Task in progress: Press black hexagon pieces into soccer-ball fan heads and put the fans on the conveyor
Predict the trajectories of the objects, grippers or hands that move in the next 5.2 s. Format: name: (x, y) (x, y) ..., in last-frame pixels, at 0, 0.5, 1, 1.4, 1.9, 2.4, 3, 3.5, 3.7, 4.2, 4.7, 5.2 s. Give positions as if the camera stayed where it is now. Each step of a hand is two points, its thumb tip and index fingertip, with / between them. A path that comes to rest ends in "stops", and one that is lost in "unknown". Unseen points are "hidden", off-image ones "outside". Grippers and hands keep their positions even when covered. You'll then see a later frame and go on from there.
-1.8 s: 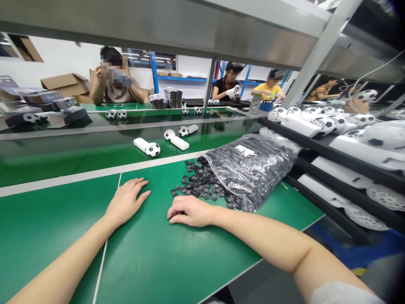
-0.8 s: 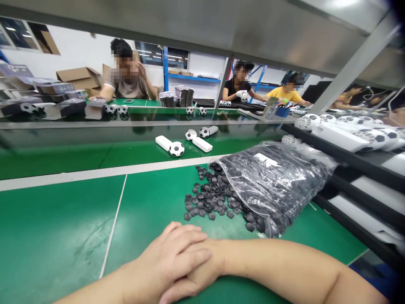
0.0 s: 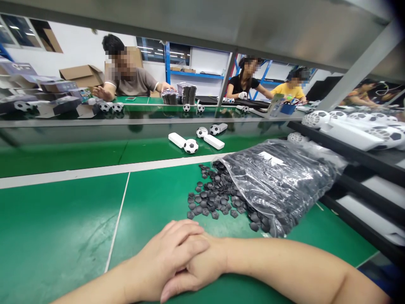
right hand: outside/(154, 267) outside/(156, 271) outside/(156, 272) outside/(156, 272) outside/(156, 272) outside/(158, 275) outside/(157, 274) (166, 302)/(157, 273) (165, 303)/(156, 273) outside/(158, 275) stops

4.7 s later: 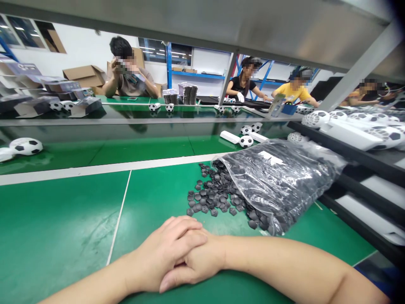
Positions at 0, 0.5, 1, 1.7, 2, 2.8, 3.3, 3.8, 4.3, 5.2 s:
white soccer-ball handheld fan: hidden hidden outside outside outside outside outside (29, 137) (21, 204) (155, 198)
left hand: (196, 292)/(208, 244) (196, 293)/(209, 243) (194, 290)/(208, 243) (180, 224)/(185, 201) (185, 218)/(183, 204) (177, 207)/(178, 191) (30, 162)/(7, 153) (45, 146)/(37, 142) (65, 213)/(64, 189) (168, 205)/(160, 178)
right hand: (165, 297)/(158, 268) (163, 296)/(159, 269) (162, 294)/(159, 269) (168, 230)/(174, 222) (196, 185)/(196, 183) (188, 197)/(192, 198) (168, 224)/(165, 225) (168, 217)/(167, 221) (163, 209)/(163, 211) (170, 200)/(165, 203)

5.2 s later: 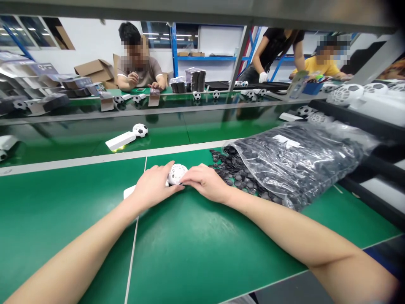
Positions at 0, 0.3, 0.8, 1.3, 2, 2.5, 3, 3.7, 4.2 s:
white soccer-ball handheld fan: (172, 177) (173, 176) (174, 177) (176, 181) (177, 178) (177, 178) (177, 177) (177, 178) (181, 176)
black hexagon piece: (182, 183) (181, 182) (180, 181) (181, 185) (172, 183) hidden hidden hidden hidden
black hexagon piece: hidden hidden hidden hidden (202, 169) (191, 176) (185, 186) (181, 186) (173, 188)
left hand: (183, 186)/(174, 163) (184, 186)/(177, 167) (184, 184)/(178, 169) (179, 187)/(181, 166) (175, 189)/(181, 166) (186, 190)/(183, 168) (188, 192)/(183, 168) (186, 191)/(184, 169) (187, 193)/(191, 173)
right hand: (185, 180)/(181, 183) (181, 184)/(176, 186) (182, 180)/(179, 167) (198, 160)/(196, 162) (203, 170)/(203, 169) (195, 178)/(190, 175) (188, 186)/(187, 186) (186, 185)/(185, 170) (203, 181)/(202, 176)

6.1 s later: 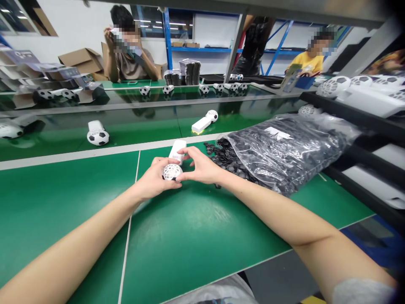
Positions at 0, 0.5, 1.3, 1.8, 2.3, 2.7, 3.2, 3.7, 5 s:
white soccer-ball handheld fan: (173, 165) (176, 165) (178, 167) (175, 167) (174, 166) (172, 168) (172, 167) (173, 168) (157, 150)
black hexagon piece: (175, 178) (172, 178) (161, 177) hidden hidden hidden hidden hidden hidden
black hexagon piece: hidden hidden (195, 162) (181, 169) (178, 172) (175, 174) (172, 176) (172, 177) hidden
left hand: (181, 184)/(179, 163) (182, 184)/(180, 163) (176, 180)/(177, 164) (176, 179)/(177, 164) (177, 182)/(177, 164) (179, 180)/(177, 168) (178, 179)/(177, 167) (178, 181)/(178, 166) (155, 158)/(153, 149)
right hand: (177, 180)/(177, 155) (190, 162)/(190, 156) (199, 163)/(194, 166) (183, 169)/(177, 169) (178, 175)/(171, 178) (176, 176)/(169, 171) (175, 176)/(171, 172) (176, 176)/(173, 176) (203, 168)/(202, 165)

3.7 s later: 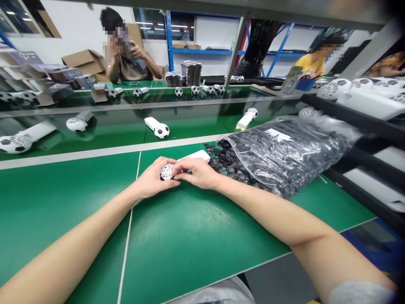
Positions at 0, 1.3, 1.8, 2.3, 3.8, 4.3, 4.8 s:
white soccer-ball handheld fan: (173, 169) (158, 150) (148, 122) stops
white soccer-ball handheld fan: (80, 122) (80, 122) (109, 107) (118, 116) (175, 171) (176, 172) (184, 184)
black hexagon piece: hidden hidden hidden hidden (183, 178) (182, 176) (185, 191)
left hand: (178, 181)/(178, 167) (156, 158)/(153, 150) (127, 115)/(120, 112) (125, 126)/(121, 121) (189, 183)/(184, 161) (189, 181)/(184, 165) (181, 195)/(195, 171)
right hand: (176, 177)/(173, 177) (203, 169)/(203, 166) (213, 167)/(210, 161) (217, 162)/(210, 163) (185, 179)/(187, 178) (185, 179)/(184, 162) (203, 168)/(202, 166)

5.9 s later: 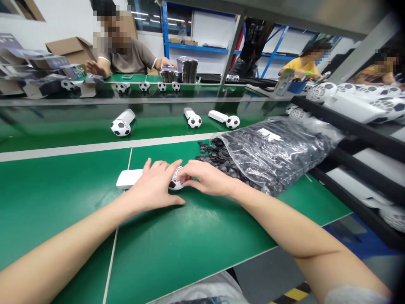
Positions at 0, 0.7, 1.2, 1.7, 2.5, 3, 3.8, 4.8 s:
white soccer-ball handheld fan: (166, 179) (167, 172) (169, 172) (170, 171) (168, 165) (171, 169) stops
black hexagon piece: (185, 171) (178, 182) (179, 180) (178, 180) (163, 179) (163, 182) hidden hidden
black hexagon piece: hidden hidden hidden hidden (196, 164) (182, 176) (177, 181) (176, 181)
left hand: (181, 192)/(182, 164) (182, 188)/(181, 167) (183, 186)/(179, 167) (182, 184)/(178, 168) (171, 184)/(181, 166) (172, 188)/(185, 166) (178, 185)/(183, 158) (178, 183)/(184, 162)
right hand: (184, 182)/(179, 183) (178, 185)/(184, 178) (178, 180)/(175, 164) (179, 183)/(176, 163) (195, 164)/(196, 162) (184, 177)/(183, 179) (178, 183)/(182, 169) (177, 182)/(179, 169)

